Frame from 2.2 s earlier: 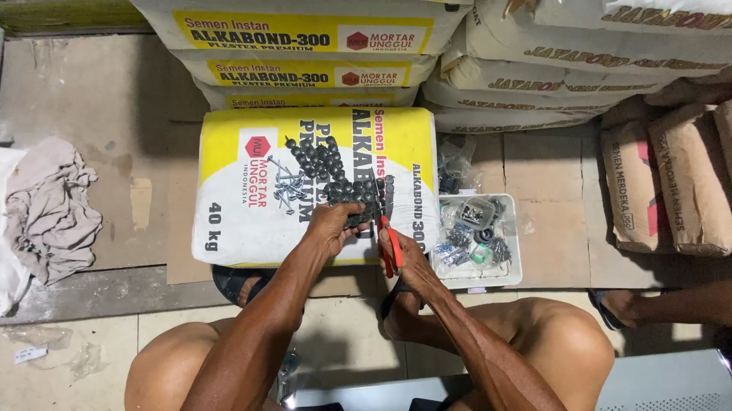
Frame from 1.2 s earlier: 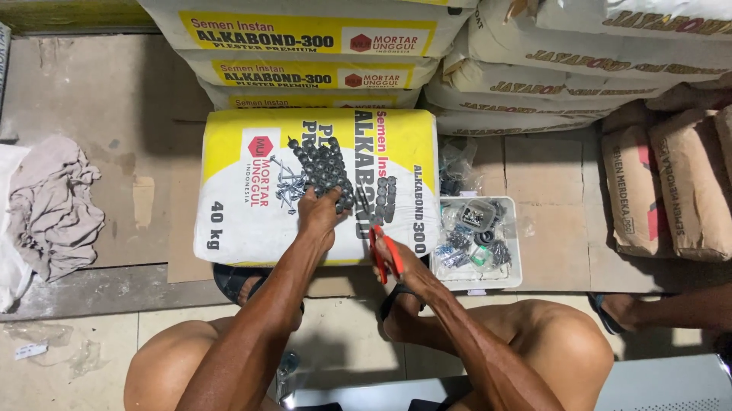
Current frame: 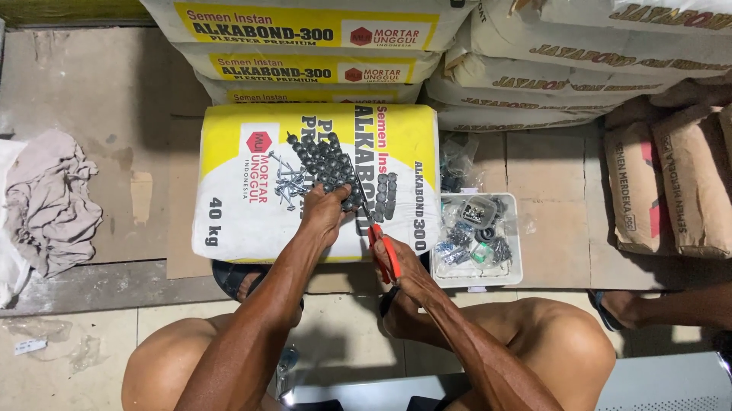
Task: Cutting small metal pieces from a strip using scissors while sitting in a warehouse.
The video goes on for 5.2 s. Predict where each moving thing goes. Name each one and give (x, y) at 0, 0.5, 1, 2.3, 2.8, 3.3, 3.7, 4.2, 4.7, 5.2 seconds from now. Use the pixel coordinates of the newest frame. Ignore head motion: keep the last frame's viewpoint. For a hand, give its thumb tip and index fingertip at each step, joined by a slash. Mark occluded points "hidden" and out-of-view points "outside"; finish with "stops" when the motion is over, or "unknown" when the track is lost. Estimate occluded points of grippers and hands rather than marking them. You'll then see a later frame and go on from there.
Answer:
red-handled scissors: (374, 232) (378, 231) (379, 230) (381, 227) (381, 224) (382, 222) (414, 187) (394, 155) (392, 150) (374, 233)
sheet of linked black washers: (340, 183) (350, 192) (351, 196) (355, 206) (355, 202) (348, 187) (345, 194) (357, 199) (343, 184) (332, 177)
short strip of black washers: hidden hidden hidden hidden hidden hidden (385, 207) (384, 192) (385, 192) (394, 192)
left hand: (350, 189)/(343, 186) (363, 194)/(350, 189) (363, 201)/(343, 190) (369, 202)/(357, 203) (368, 199)/(357, 199) (341, 194)/(335, 193) (343, 193)/(343, 194) (346, 191)/(347, 197) (351, 195)/(350, 189) (335, 184)/(329, 182)
right hand: (373, 241)/(373, 260) (373, 241)/(377, 258) (374, 241)/(380, 261) (379, 231)/(378, 253) (377, 230)/(377, 250) (377, 226)/(371, 247) (390, 209)/(406, 213) (378, 190)/(381, 174) (389, 173)/(400, 176) (367, 242)/(372, 260)

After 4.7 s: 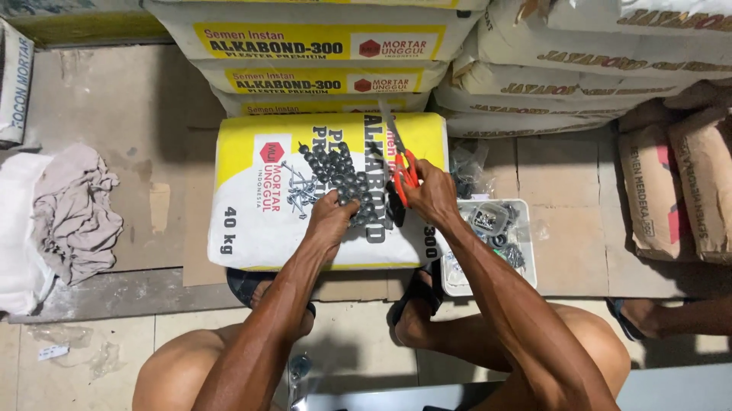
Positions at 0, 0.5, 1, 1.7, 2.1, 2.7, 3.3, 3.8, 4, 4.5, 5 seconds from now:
red-handled scissors: (400, 158) (383, 240) (379, 236) (379, 237) (382, 236) (382, 237) (382, 235) (384, 232) (386, 231) (386, 229) (388, 225)
sheet of linked black washers: (352, 192) (342, 184) (346, 184) (353, 189) (359, 194) (361, 196) (364, 200) (366, 207) stops
left hand: (361, 202)/(359, 197) (345, 192)/(339, 190) (353, 193)/(348, 190) (353, 194)/(347, 192) (363, 201)/(357, 197) (361, 201)/(356, 199) (363, 194)/(355, 202) (377, 199)/(367, 206) (373, 198)/(365, 205) (373, 200)/(364, 208) (372, 203)/(362, 210)
right hand: (398, 180)/(409, 183) (377, 249)/(382, 267) (374, 246)/(375, 267) (372, 248)/(381, 269) (377, 242)/(379, 266) (373, 250)/(385, 266) (376, 241)/(378, 264) (381, 236)/(380, 263) (380, 236)/(381, 262) (378, 237)/(380, 262) (381, 231)/(383, 255)

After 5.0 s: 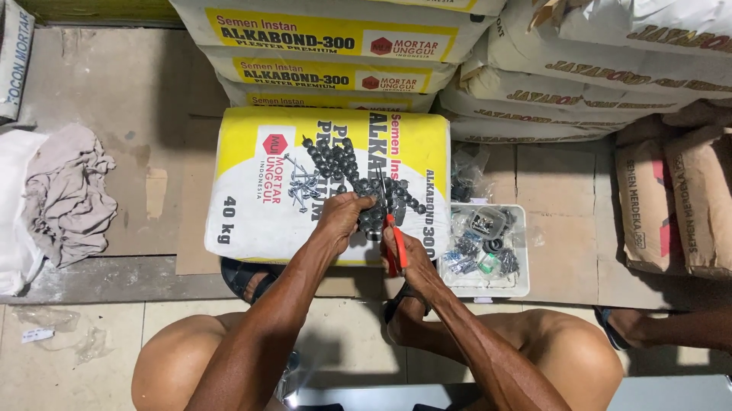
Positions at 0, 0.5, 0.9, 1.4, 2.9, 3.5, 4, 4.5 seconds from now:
sheet of linked black washers: (372, 208) (368, 209) (367, 207) (370, 210) (351, 167) (358, 165) (361, 169) (364, 174)
left hand: (374, 200)/(364, 207) (372, 200)/(362, 207) (363, 198)/(360, 202) (366, 204)/(365, 205) (350, 173)/(347, 173) (361, 176)/(357, 175) (359, 176)/(355, 176) (366, 181)/(363, 181)
right hand: (383, 228)/(383, 252) (378, 228)/(378, 248) (377, 228)/(377, 248) (383, 223)/(386, 247) (379, 243)/(375, 263) stops

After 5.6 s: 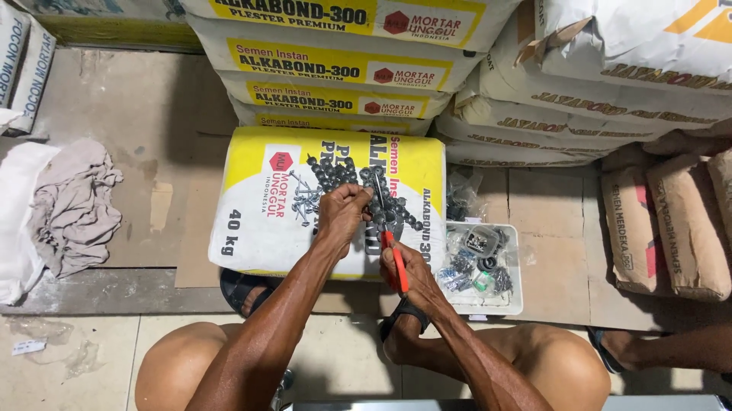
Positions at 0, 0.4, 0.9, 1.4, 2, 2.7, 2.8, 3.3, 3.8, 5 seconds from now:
sheet of linked black washers: (371, 191) (372, 192) (367, 197) (371, 203) (373, 216) (365, 221) (365, 220) (367, 222) stops
left hand: (370, 189)/(370, 193) (371, 190)/(369, 195) (366, 183)/(364, 190) (366, 188)/(365, 194) (375, 199)/(372, 203) (364, 206)/(361, 208) (363, 207)/(360, 208) (364, 208)/(364, 211) stops

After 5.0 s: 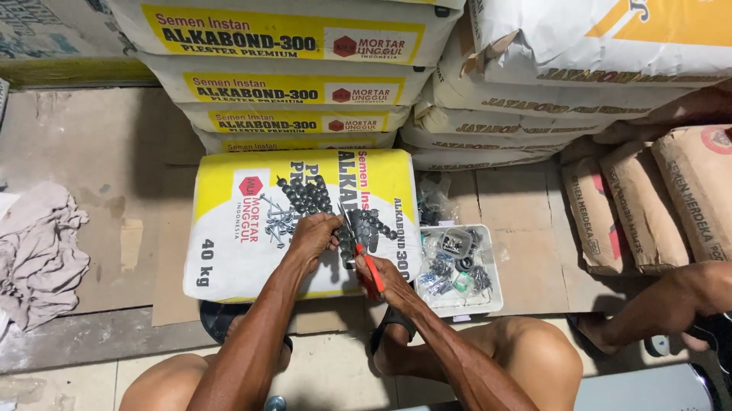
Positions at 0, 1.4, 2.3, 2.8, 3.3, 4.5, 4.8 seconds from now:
sheet of linked black washers: (344, 240) (325, 218) (329, 227) (330, 226) (329, 227) (331, 225) (327, 218)
left hand: (341, 222)/(340, 225) (298, 213)/(296, 214) (329, 221)/(322, 219) (329, 224)/(323, 223) (330, 224)/(324, 224) (335, 220)/(331, 219) (332, 214)/(330, 212)

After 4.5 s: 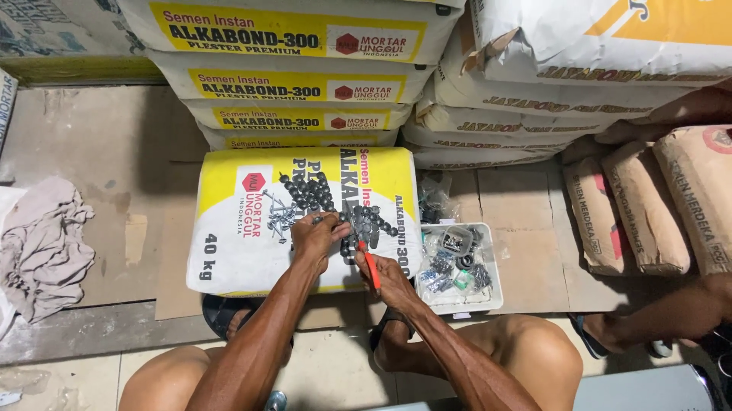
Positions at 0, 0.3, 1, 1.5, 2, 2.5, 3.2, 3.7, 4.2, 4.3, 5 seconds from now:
red-handled scissors: (363, 248) (365, 246) (360, 248) (360, 249) (357, 251) (369, 246) (358, 250) (360, 248) (358, 250) (358, 249) (377, 240)
sheet of linked black washers: (333, 220) (329, 213) (335, 214) (338, 220) (337, 227) (341, 228) (336, 223) (342, 224) (341, 225) (341, 227) (350, 230)
left hand: (337, 216)/(333, 215) (334, 210)/(332, 208) (341, 206)/(337, 205) (342, 218)/(340, 214) (341, 220)/(338, 217) (343, 228)/(342, 224) (334, 214)/(333, 211) (343, 215)/(341, 213) (337, 216)/(338, 215) (339, 220)/(340, 219) (359, 239)/(350, 238)
right hand: (354, 255)/(362, 277) (360, 248)/(360, 275) (351, 255)/(355, 278) (353, 253)/(354, 279) (349, 258)/(356, 280) (356, 255)/(364, 273) (351, 255)/(352, 279) (354, 251)/(354, 277) (349, 257)/(357, 281) (350, 257)/(361, 278) (372, 235)/(370, 266)

